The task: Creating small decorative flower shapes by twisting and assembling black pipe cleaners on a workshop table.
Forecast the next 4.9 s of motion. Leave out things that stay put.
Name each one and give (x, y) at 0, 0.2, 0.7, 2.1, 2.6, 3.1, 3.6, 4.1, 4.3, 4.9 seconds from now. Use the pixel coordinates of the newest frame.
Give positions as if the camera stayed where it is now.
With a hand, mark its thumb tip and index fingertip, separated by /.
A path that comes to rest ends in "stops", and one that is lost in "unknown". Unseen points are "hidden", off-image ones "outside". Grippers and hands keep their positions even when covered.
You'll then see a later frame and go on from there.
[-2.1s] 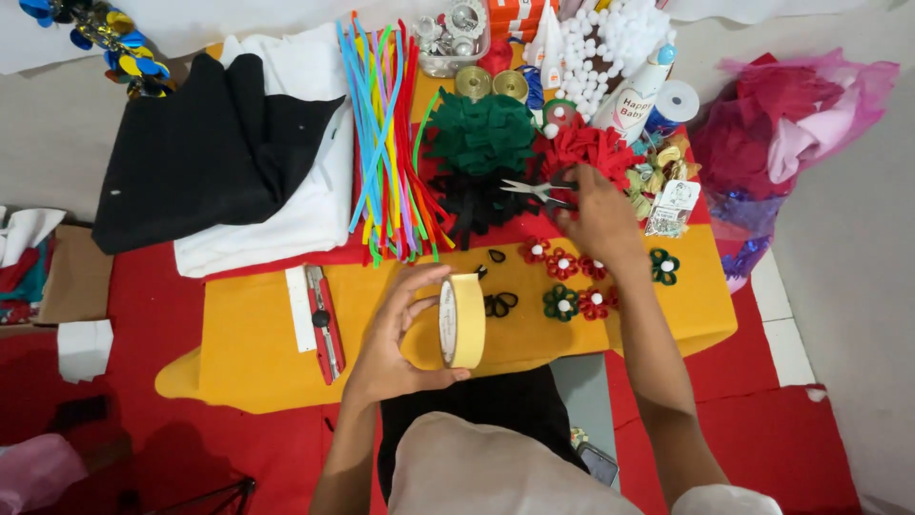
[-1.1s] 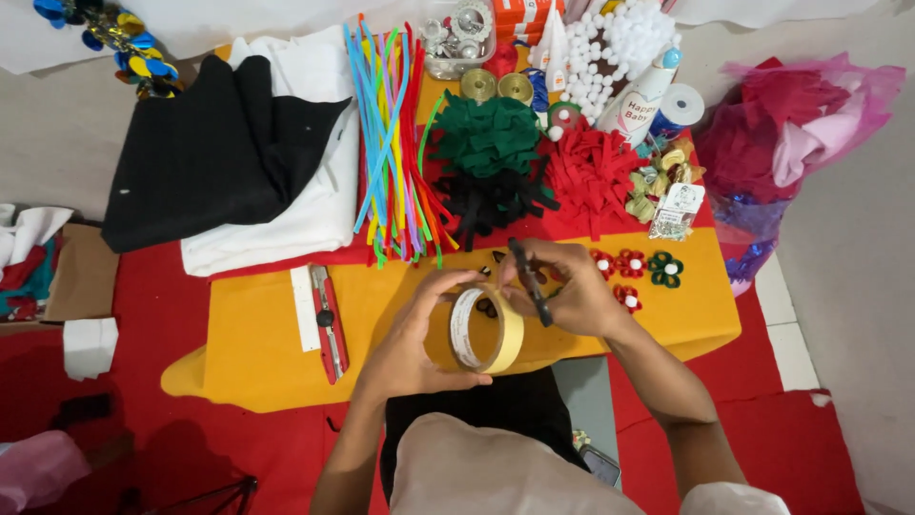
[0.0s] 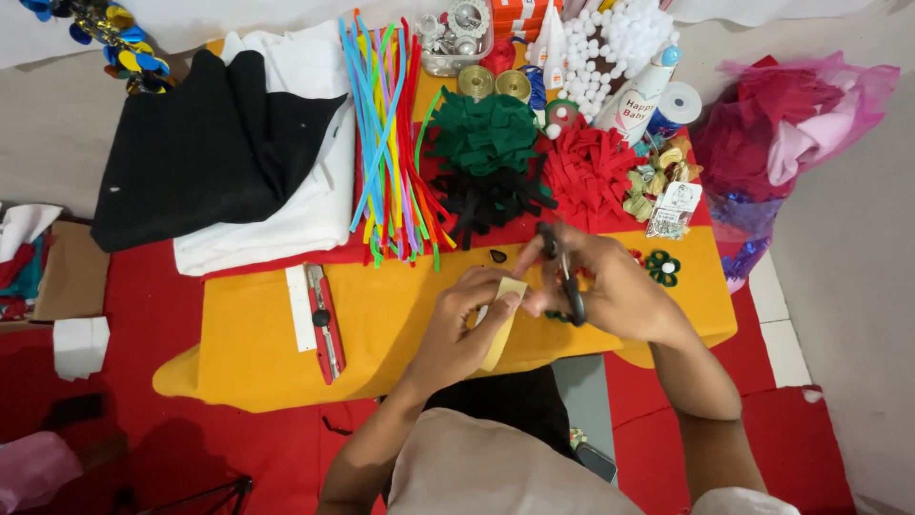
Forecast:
roll of yellowish tape: (493, 328) (496, 328) (501, 329) (438, 314) (419, 305) (406, 311) stops
black-handled scissors: (563, 272) (570, 279) (562, 295) (561, 282) (552, 287) (547, 311) (545, 320) (555, 174) stops
small piece of yellowish tape: hidden hidden hidden (508, 273) (503, 281) (496, 311) (494, 305) (442, 260) (423, 259) (428, 260)
left hand: (518, 292)/(508, 332) (513, 295)/(531, 310) (515, 299)/(534, 311) (456, 304)/(459, 302) (440, 301)/(416, 253) (492, 318)/(493, 308) (490, 306)/(491, 308) (434, 289)/(440, 265) (417, 290)/(422, 263) (422, 292)/(426, 265)
right hand: (522, 311)/(526, 267) (567, 312)/(585, 285) (576, 328)/(582, 304) (578, 300)/(590, 292) (575, 304)/(584, 295) (566, 333)/(568, 316) (578, 341)/(576, 321) (569, 214)/(585, 172) (553, 206)/(560, 189) (466, 210)/(466, 204)

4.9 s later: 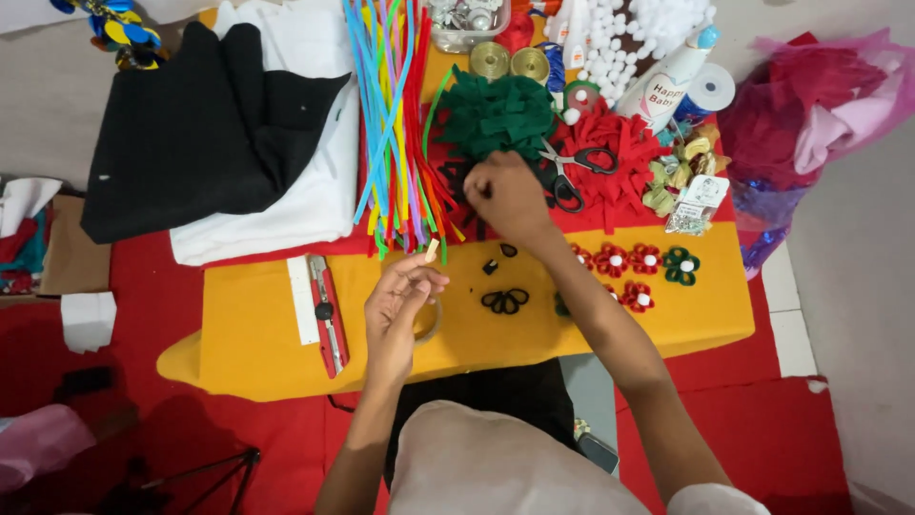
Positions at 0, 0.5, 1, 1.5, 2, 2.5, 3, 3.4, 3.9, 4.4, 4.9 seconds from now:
small piece of yellowish tape: (432, 250) (446, 214) (472, 170) (479, 194) (479, 221) (481, 233) (485, 237) (488, 243) (500, 281) (513, 290) (482, 256)
black pipe cleaner strip: hidden (526, 154) (542, 160) (536, 209) (528, 244) (525, 243) (529, 259) (529, 266) (533, 265) (537, 266) (519, 270)
left hand: (425, 283)/(430, 255) (461, 256)/(446, 218) (494, 200)/(466, 176) (509, 235)/(476, 200) (515, 257)/(473, 226) (510, 264)/(475, 237) (514, 272)/(479, 240) (523, 285)/(482, 246) (526, 270)/(502, 273) (521, 273)/(512, 285) (511, 275)/(473, 255)
right hand: (471, 195)/(471, 189) (536, 156)/(541, 149) (558, 162)/(564, 156) (554, 205)/(563, 203) (544, 234)/(537, 237) (537, 234)/(555, 226) (546, 243)/(539, 252) (551, 249)/(540, 262) (563, 269)/(544, 236) (530, 277)/(547, 248) (534, 272)/(533, 259)

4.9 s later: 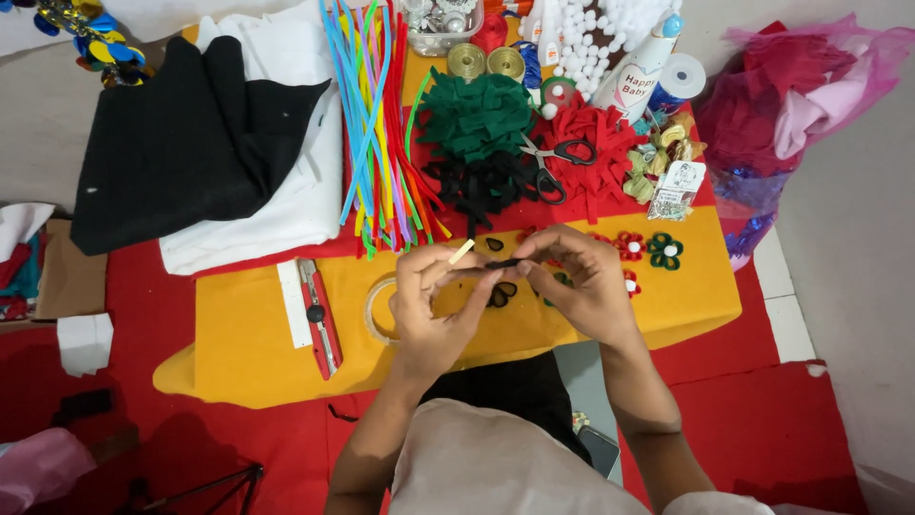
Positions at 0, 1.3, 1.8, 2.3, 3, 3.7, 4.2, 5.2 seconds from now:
small piece of yellowish tape: (462, 252) (434, 261) (486, 249) (463, 238) (460, 240) (460, 242) (485, 258) (518, 306)
black pipe cleaner strip: (502, 265) (505, 256) (525, 248) (515, 257) (510, 254) (509, 257) (514, 285) (527, 319)
left hand: (492, 270)/(453, 251) (475, 258)/(424, 265) (514, 263)/(485, 248) (496, 265)/(457, 237) (498, 266)/(458, 239) (502, 267)/(454, 242) (507, 281)/(481, 261) (512, 306)/(491, 255)
right hand: (519, 267)/(516, 253) (532, 264)/(541, 273) (543, 249)/(529, 258) (522, 268)/(526, 250) (523, 251)/(522, 258) (517, 247)/(513, 250) (485, 245)/(488, 237) (526, 290)/(526, 285)

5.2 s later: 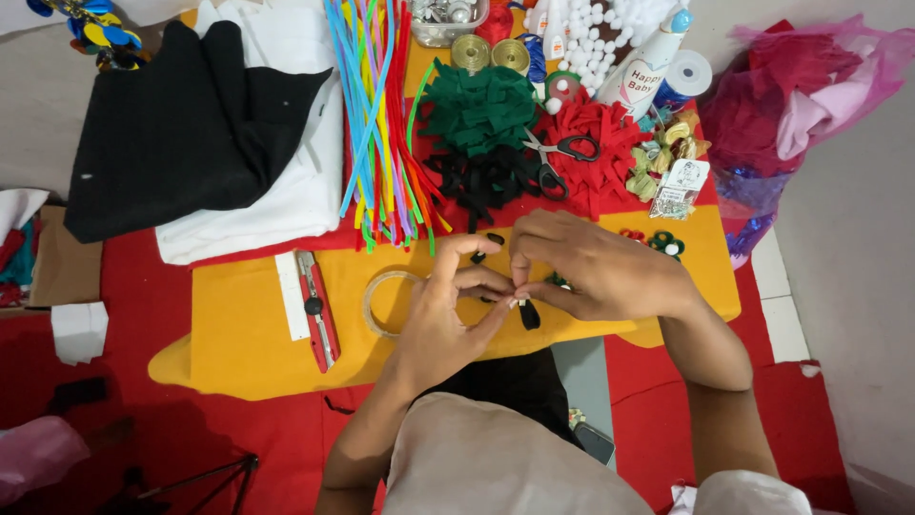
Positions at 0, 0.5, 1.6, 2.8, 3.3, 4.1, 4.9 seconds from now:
small piece of yellowish tape: (519, 300) (517, 299) hidden hidden hidden (495, 271) (497, 267)
black pipe cleaner strip: (528, 313) (525, 311) (517, 272) (508, 273) (512, 279) (510, 272) (508, 270)
left hand: (513, 299)/(492, 248) (519, 304)/(495, 244) (504, 268)/(508, 261) (499, 268)/(503, 261) (499, 281)/(501, 276) (499, 277)/(494, 260) (501, 273)/(490, 258)
right hand: (526, 284)/(527, 279) (526, 288)/(520, 278) (514, 274)/(516, 268) (510, 272)/(506, 267) (514, 271)/(523, 273) stops

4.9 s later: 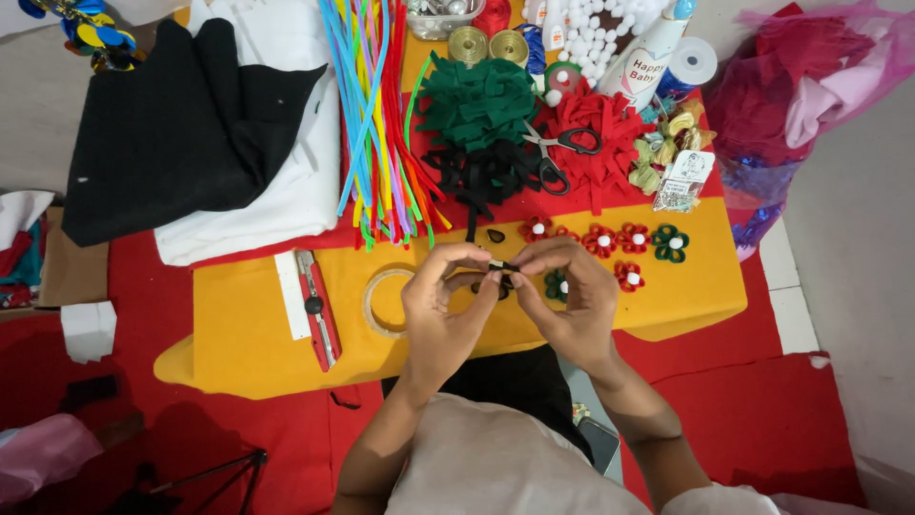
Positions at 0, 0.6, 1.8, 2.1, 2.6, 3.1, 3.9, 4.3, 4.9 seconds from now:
black-handled scissors: (552, 146) (552, 146) (572, 153) (582, 174) (551, 154) stops
small piece of yellowish tape: (496, 265) (500, 267) (474, 251) (475, 253) (485, 262) (496, 273) hidden hidden hidden
black pipe cleaner strip: (508, 267) (513, 270) (488, 262) (486, 267) (501, 263) (495, 277) (504, 258) stops
left hand: (500, 271)/(489, 256) (499, 266)/(503, 248) (471, 259)/(470, 250) (471, 259)/(472, 254) (488, 268)/(486, 256) (500, 281)/(487, 260) (469, 295)/(477, 268) (472, 290)/(481, 274) (482, 300)/(490, 269)
right hand: (513, 269)/(521, 266) (520, 265)/(527, 263) (581, 193)/(602, 151) (579, 221)/(609, 172) (518, 243)/(507, 224) (499, 273)/(505, 272) (504, 250)/(506, 252) (499, 261)/(506, 264) (521, 278)/(510, 254)

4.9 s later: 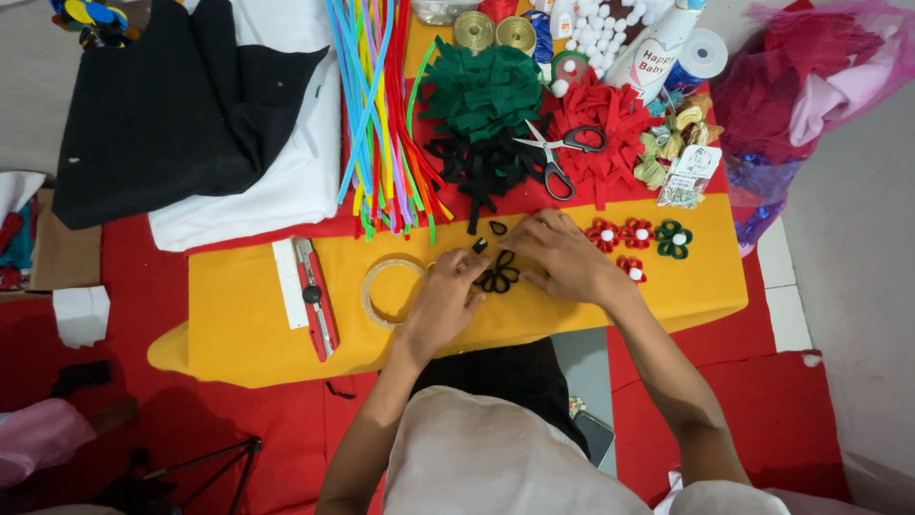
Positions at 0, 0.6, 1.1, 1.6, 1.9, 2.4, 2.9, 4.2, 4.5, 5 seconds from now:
black pipe cleaner strip: hidden hidden hidden hidden hidden hidden hidden (524, 127) (509, 137) (511, 104)
left hand: (483, 295)/(492, 264) (492, 292)/(497, 266) (493, 288)/(499, 262) (480, 288)/(487, 266) (478, 285)/(488, 263) (476, 279)/(489, 264) (464, 275)/(478, 259) (449, 270)/(450, 253) stops
right hand: (523, 274)/(512, 249) (525, 281)/(517, 257) (523, 284)/(515, 255) (516, 291)/(511, 253) (519, 288)/(510, 253) (519, 284)/(509, 257) (527, 270)/(526, 234) (547, 121)/(547, 109) (516, 143)/(512, 137) (509, 108)/(511, 94)

